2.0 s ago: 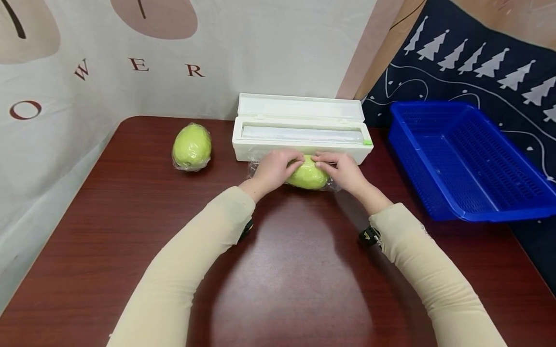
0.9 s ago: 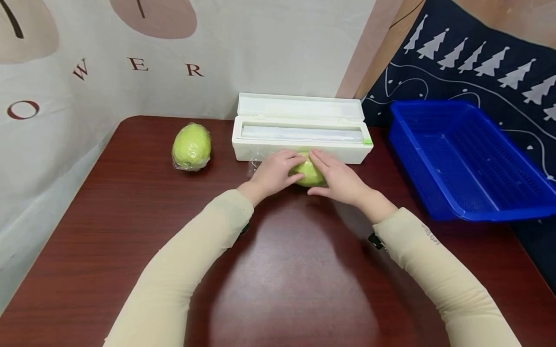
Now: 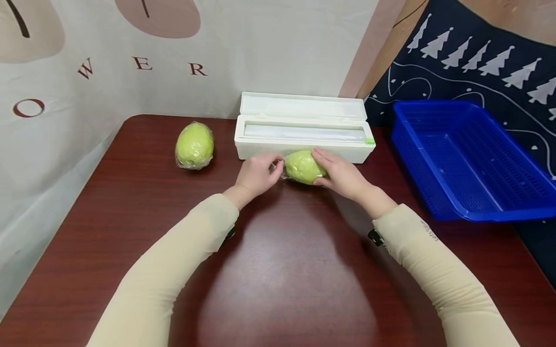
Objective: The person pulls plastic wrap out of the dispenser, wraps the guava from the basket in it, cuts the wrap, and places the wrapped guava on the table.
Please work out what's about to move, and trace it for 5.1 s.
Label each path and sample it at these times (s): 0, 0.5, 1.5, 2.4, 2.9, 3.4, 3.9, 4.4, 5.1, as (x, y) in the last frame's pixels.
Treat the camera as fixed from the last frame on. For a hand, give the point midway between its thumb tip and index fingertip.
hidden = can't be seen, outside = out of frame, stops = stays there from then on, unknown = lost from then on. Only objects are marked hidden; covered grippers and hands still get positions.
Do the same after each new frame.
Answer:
left hand: (275, 162) (299, 167) (298, 164) (307, 163) (308, 162) (310, 167) (307, 162) (307, 155) (291, 155)
right hand: (305, 167) (307, 167) (341, 159) (312, 166) (311, 164) (312, 162) (311, 173) (312, 163) (314, 162)

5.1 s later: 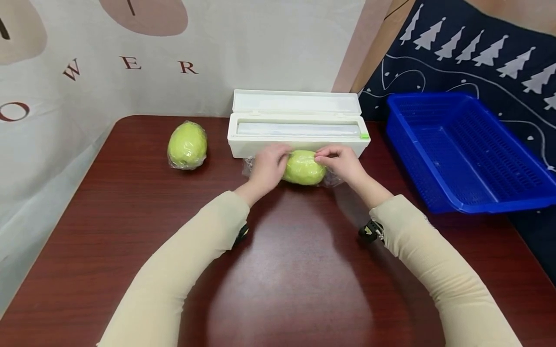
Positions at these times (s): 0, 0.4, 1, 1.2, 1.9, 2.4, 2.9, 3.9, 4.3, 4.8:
left hand: (285, 152) (293, 161) (291, 164) unknown
right hand: (308, 159) (305, 164) (328, 165) (341, 173) (320, 171) (308, 167) (303, 164) (298, 169) stops

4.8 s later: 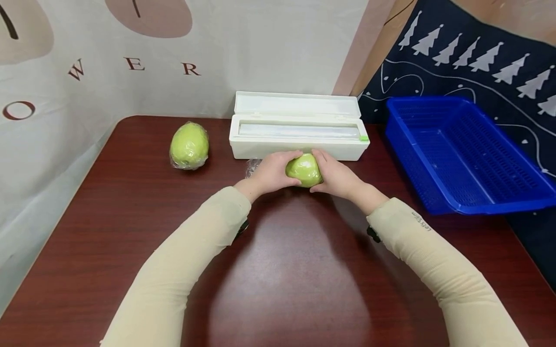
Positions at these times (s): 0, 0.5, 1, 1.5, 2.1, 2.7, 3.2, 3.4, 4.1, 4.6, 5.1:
left hand: (294, 167) (284, 167) (261, 175) (253, 170) (264, 155) (279, 159) (294, 162) (295, 160) (295, 159) (292, 158) (289, 156)
right hand: (303, 171) (304, 171) (304, 172) (304, 173) (302, 175) (302, 174) (300, 170) (302, 160) stops

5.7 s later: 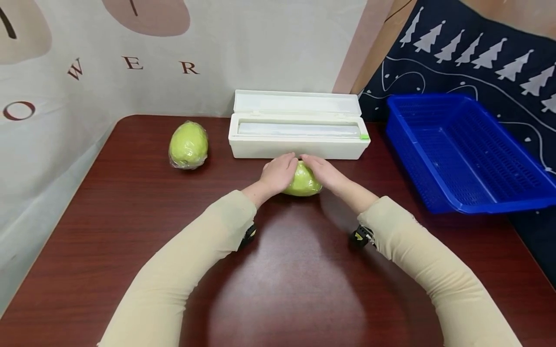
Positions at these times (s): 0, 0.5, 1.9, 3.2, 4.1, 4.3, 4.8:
left hand: (287, 155) (285, 152) (283, 176) (282, 180) (277, 176) stops
right hand: (294, 156) (289, 176) (298, 176) (304, 175) stops

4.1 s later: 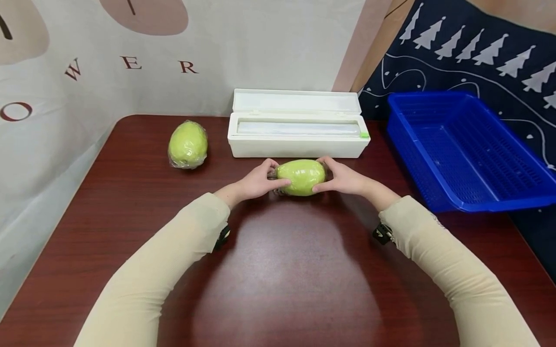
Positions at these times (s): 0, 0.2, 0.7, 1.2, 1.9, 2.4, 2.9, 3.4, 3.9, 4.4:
green guava in plastic wrap: (301, 177) (301, 177) (302, 178) (302, 180) (303, 179) (305, 178) (289, 175) (259, 173) (221, 180) (205, 181)
left hand: (277, 175) (277, 175) (279, 173) (274, 161) (285, 170) (287, 169) (270, 170) (239, 167) (202, 174) (184, 176)
right hand: (307, 176) (307, 176) (308, 175) (310, 183) (306, 179) (308, 180) (293, 173) (263, 171) (225, 182) (206, 188)

